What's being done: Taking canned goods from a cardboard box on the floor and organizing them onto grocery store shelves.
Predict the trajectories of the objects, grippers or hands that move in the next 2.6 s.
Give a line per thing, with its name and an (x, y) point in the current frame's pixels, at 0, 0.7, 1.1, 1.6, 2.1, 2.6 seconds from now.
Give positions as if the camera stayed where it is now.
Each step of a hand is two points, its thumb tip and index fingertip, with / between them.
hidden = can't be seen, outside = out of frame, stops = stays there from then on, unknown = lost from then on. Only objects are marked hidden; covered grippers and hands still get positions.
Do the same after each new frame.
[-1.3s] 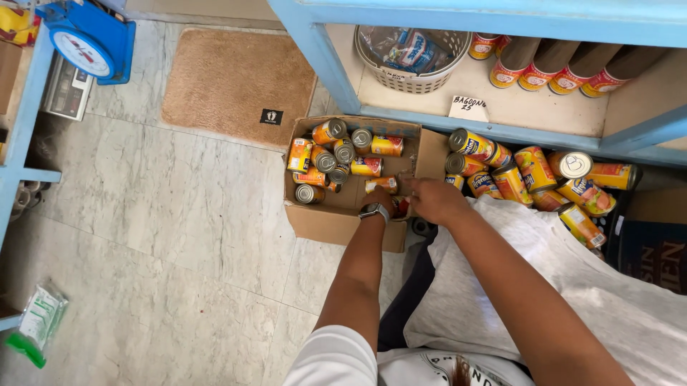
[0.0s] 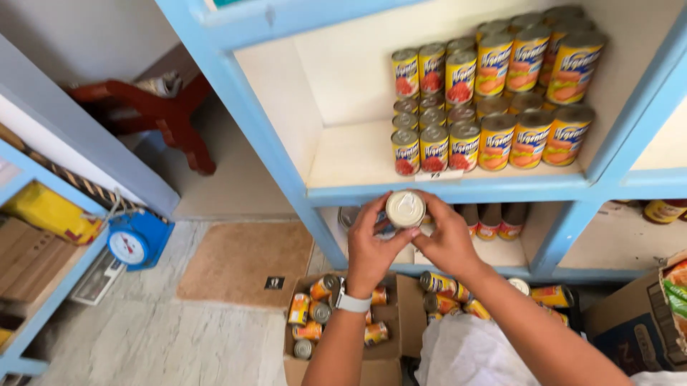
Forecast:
small yellow Argentina can: (406, 211) (425, 113) (426, 114) (434, 101) (428, 94) (427, 83)
left hand: (415, 230)/(391, 193) (436, 125)/(414, 100) (441, 129)/(413, 102) (442, 117)/(423, 87) (444, 112)/(416, 84) (440, 99)/(414, 74)
right hand: (409, 232)/(410, 195) (447, 167)/(447, 137) (456, 159)/(447, 136) (460, 157)/(448, 132) stops

